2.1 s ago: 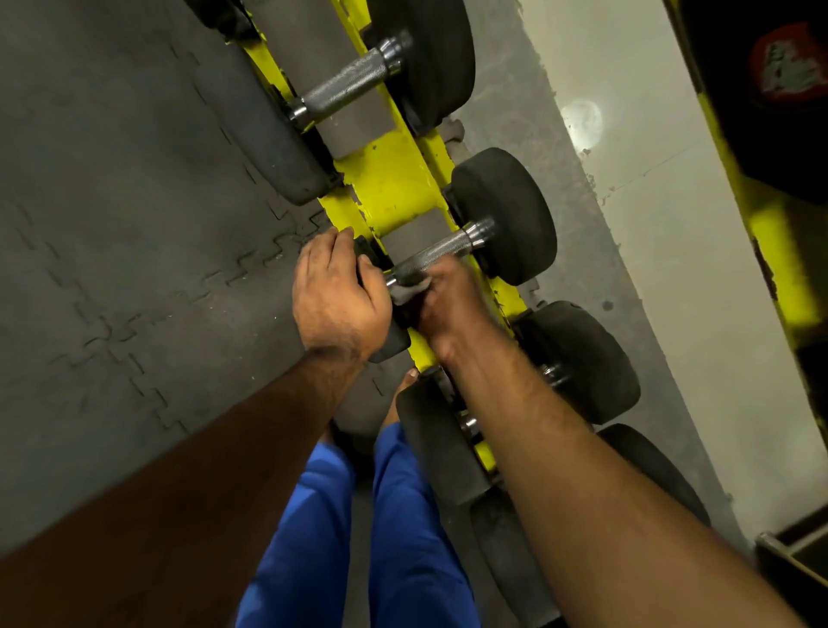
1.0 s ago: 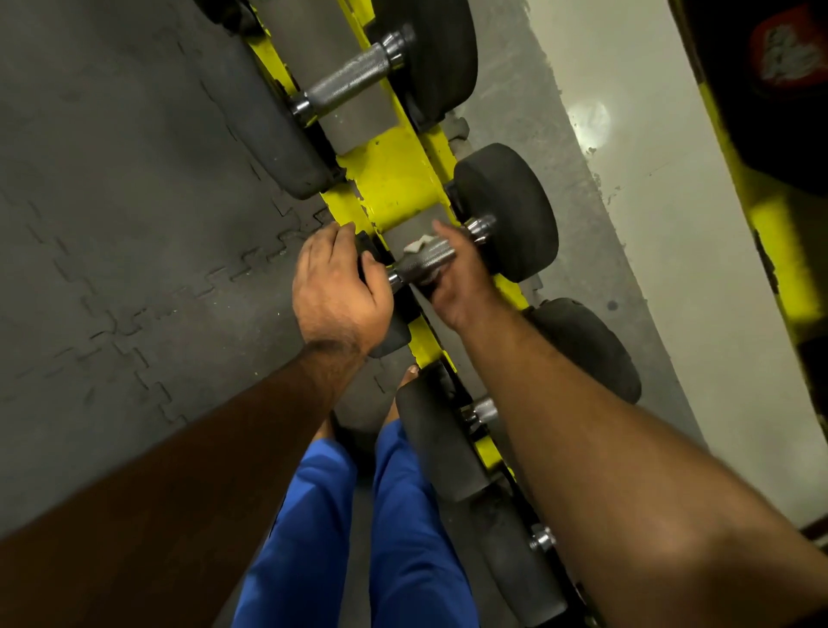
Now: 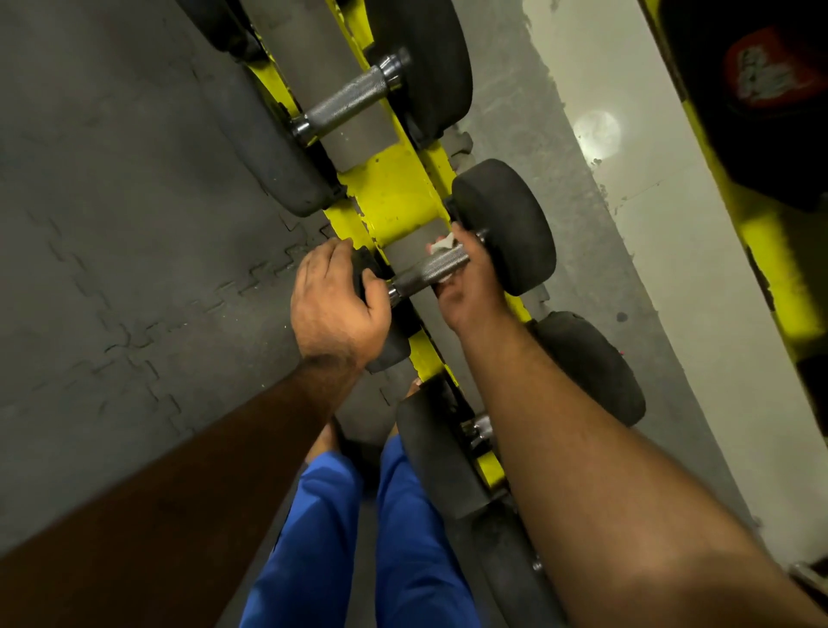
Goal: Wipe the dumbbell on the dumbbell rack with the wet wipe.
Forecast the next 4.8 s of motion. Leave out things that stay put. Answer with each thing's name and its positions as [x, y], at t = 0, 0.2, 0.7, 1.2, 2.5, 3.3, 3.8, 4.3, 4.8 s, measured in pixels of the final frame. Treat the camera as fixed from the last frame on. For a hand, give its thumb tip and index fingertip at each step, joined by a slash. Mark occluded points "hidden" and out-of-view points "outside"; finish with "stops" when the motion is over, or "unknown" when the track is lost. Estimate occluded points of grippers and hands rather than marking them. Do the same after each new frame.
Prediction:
white wet wipe: [444, 245] [400, 271] [405, 316] [457, 338] [508, 395] [522, 392] [508, 403] [511, 398] [508, 408]
left hand: [367, 270]/[345, 245] [366, 269]/[345, 246] [365, 270]/[349, 257] [411, 368]/[406, 338] [457, 428]/[440, 405] [457, 429]/[441, 404] [459, 429]/[441, 403] [460, 431]/[445, 411] [459, 431]/[446, 414]
right hand: [447, 232]/[440, 239] [401, 254]/[391, 280] [396, 308]/[392, 297] [458, 322]/[458, 322] [487, 439]/[472, 412] [518, 431]/[495, 406] [502, 450]/[477, 416] [528, 426]/[503, 397] [511, 452]/[494, 413]

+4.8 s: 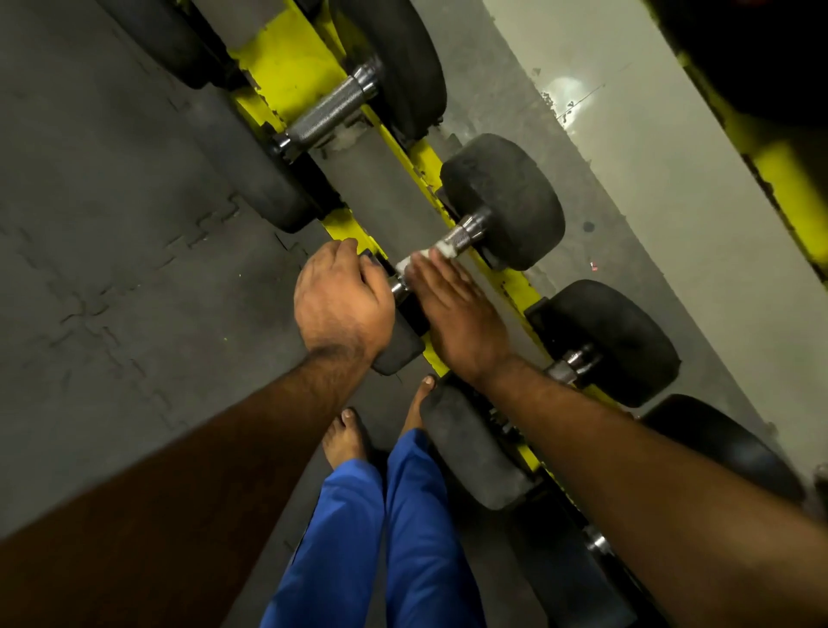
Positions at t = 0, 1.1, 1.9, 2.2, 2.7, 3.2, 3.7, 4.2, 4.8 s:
white wet wipe: [430, 254] [416, 268] [430, 251] [420, 275] [458, 268] [464, 255] [417, 292] [430, 243] [417, 254]
left hand: [364, 259]/[358, 258] [365, 258]/[356, 250] [367, 259]/[359, 254] [369, 262]/[359, 259] [377, 265]/[356, 254] stops
right hand: [442, 303]/[416, 261] [431, 323]/[393, 284] [454, 265]/[428, 245] [443, 283]/[424, 263] [462, 272]/[458, 256] [460, 255]/[460, 243] [422, 295]/[409, 284] [429, 250]/[425, 247] [421, 233]/[425, 246]

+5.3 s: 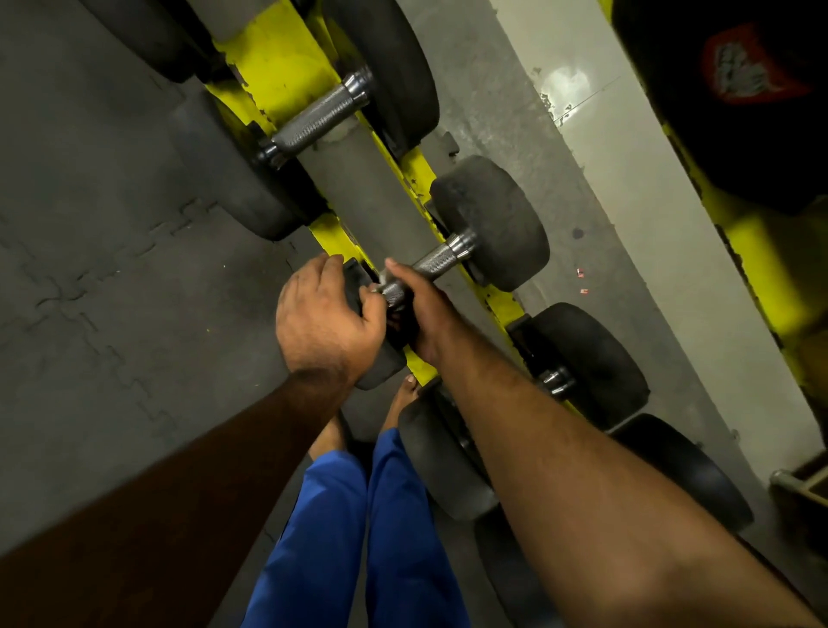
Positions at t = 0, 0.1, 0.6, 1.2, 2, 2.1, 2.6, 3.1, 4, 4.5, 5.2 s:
white wet wipe: [384, 278] [392, 273] [410, 265] [399, 313] [479, 381] [493, 400] [493, 429] [500, 405] stops
left hand: [364, 287]/[338, 263] [365, 288]/[338, 262] [364, 288]/[337, 263] [364, 286]/[339, 264] [419, 421]/[408, 374] [439, 429]/[427, 390] [458, 426]/[447, 416] [457, 429]/[448, 417] [459, 432]/[450, 416] [458, 430]/[449, 414] [458, 431]/[449, 421]
right hand: [379, 268]/[373, 284] [398, 249]/[394, 268] [409, 247]/[410, 258] [401, 302]/[385, 302] [489, 382]/[487, 373] [504, 392]/[500, 391] [503, 432]/[492, 429] [532, 418]/[509, 394] [499, 424]/[517, 389] [527, 409]/[519, 396] [519, 450]/[501, 411]

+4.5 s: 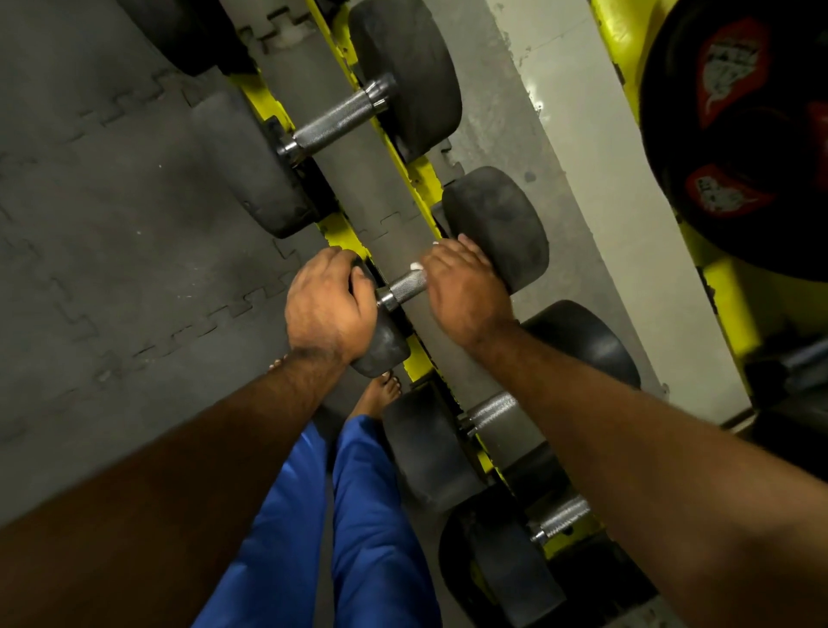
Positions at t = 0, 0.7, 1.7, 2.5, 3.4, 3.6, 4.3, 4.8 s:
white wet wipe: [418, 265] [414, 265] [429, 264] [426, 265] [457, 301] [447, 288] [449, 278] [436, 293]
right hand: [437, 273]/[433, 265] [425, 311]/[412, 273] [445, 305]/[433, 265] [447, 304]/[435, 264] [462, 305]/[460, 290] [456, 294]/[455, 284] [444, 274]/[443, 257] [430, 286]/[430, 273]

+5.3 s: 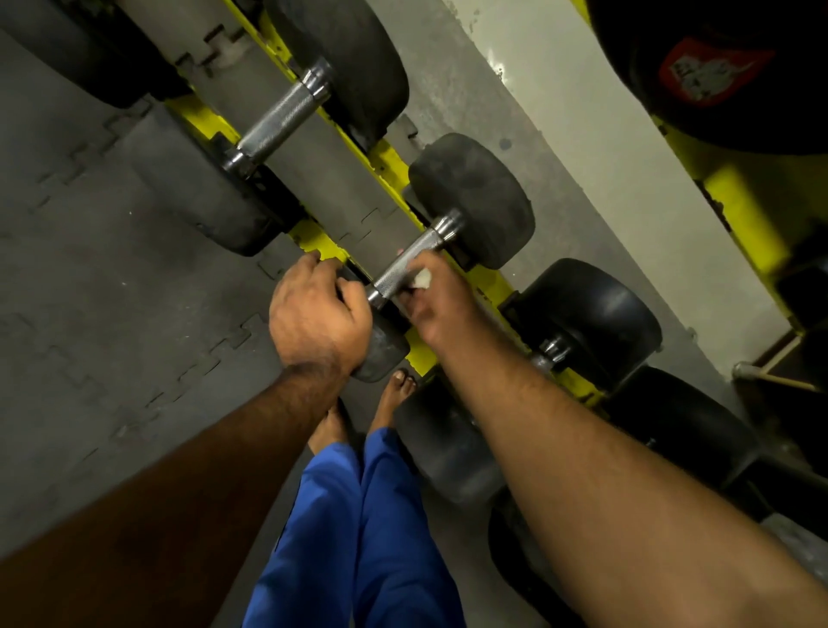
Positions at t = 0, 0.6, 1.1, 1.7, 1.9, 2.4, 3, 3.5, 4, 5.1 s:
white wet wipe: [420, 277] [409, 240] [379, 270] [389, 265] [407, 244] [377, 270] [404, 304] [462, 356] [501, 396] [502, 385]
left hand: [346, 280]/[341, 276] [345, 281]/[343, 277] [348, 281]/[344, 279] [348, 281]/[345, 278] [347, 282]/[343, 280] [346, 283]/[342, 283] [371, 305]/[353, 287] [422, 386]/[417, 353] [471, 425]/[454, 404] [469, 414]/[448, 392]
right hand: [406, 261]/[404, 250] [424, 217]/[419, 224] [395, 245]/[390, 263] [401, 237]/[400, 244] [411, 230]/[413, 233] [383, 248]/[376, 266] [406, 309]/[398, 286] [462, 357]/[460, 337] [507, 386]/[494, 391] [523, 401]/[499, 373]

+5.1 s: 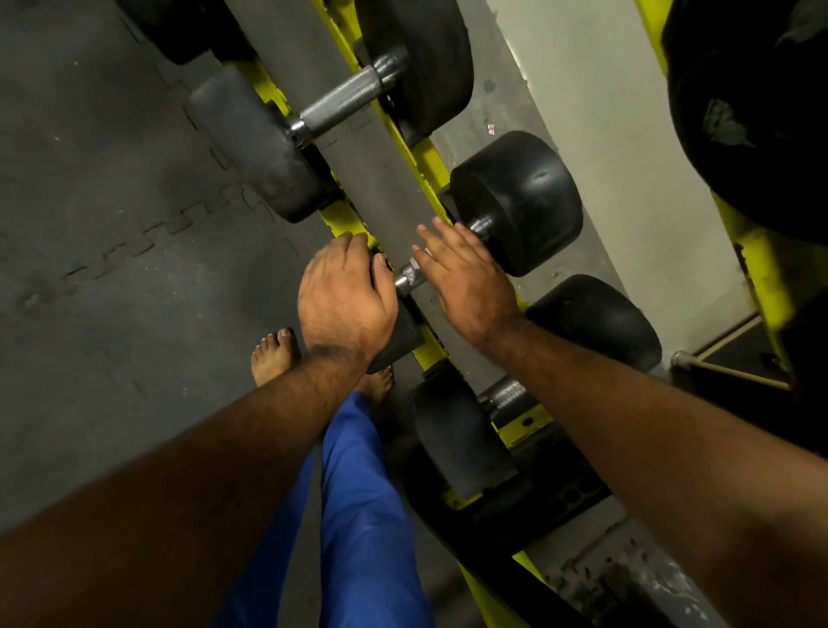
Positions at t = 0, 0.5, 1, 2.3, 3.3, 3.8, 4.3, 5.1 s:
white wet wipe: [422, 255] [445, 243] hidden [425, 252] [463, 235] [446, 251] hidden hidden
right hand: [439, 270]/[423, 247] [430, 298]/[417, 252] [457, 286]/[453, 224] [422, 301]/[404, 273] [457, 294]/[443, 240] [437, 298]/[422, 253] [445, 296]/[422, 258] [467, 261]/[448, 237]

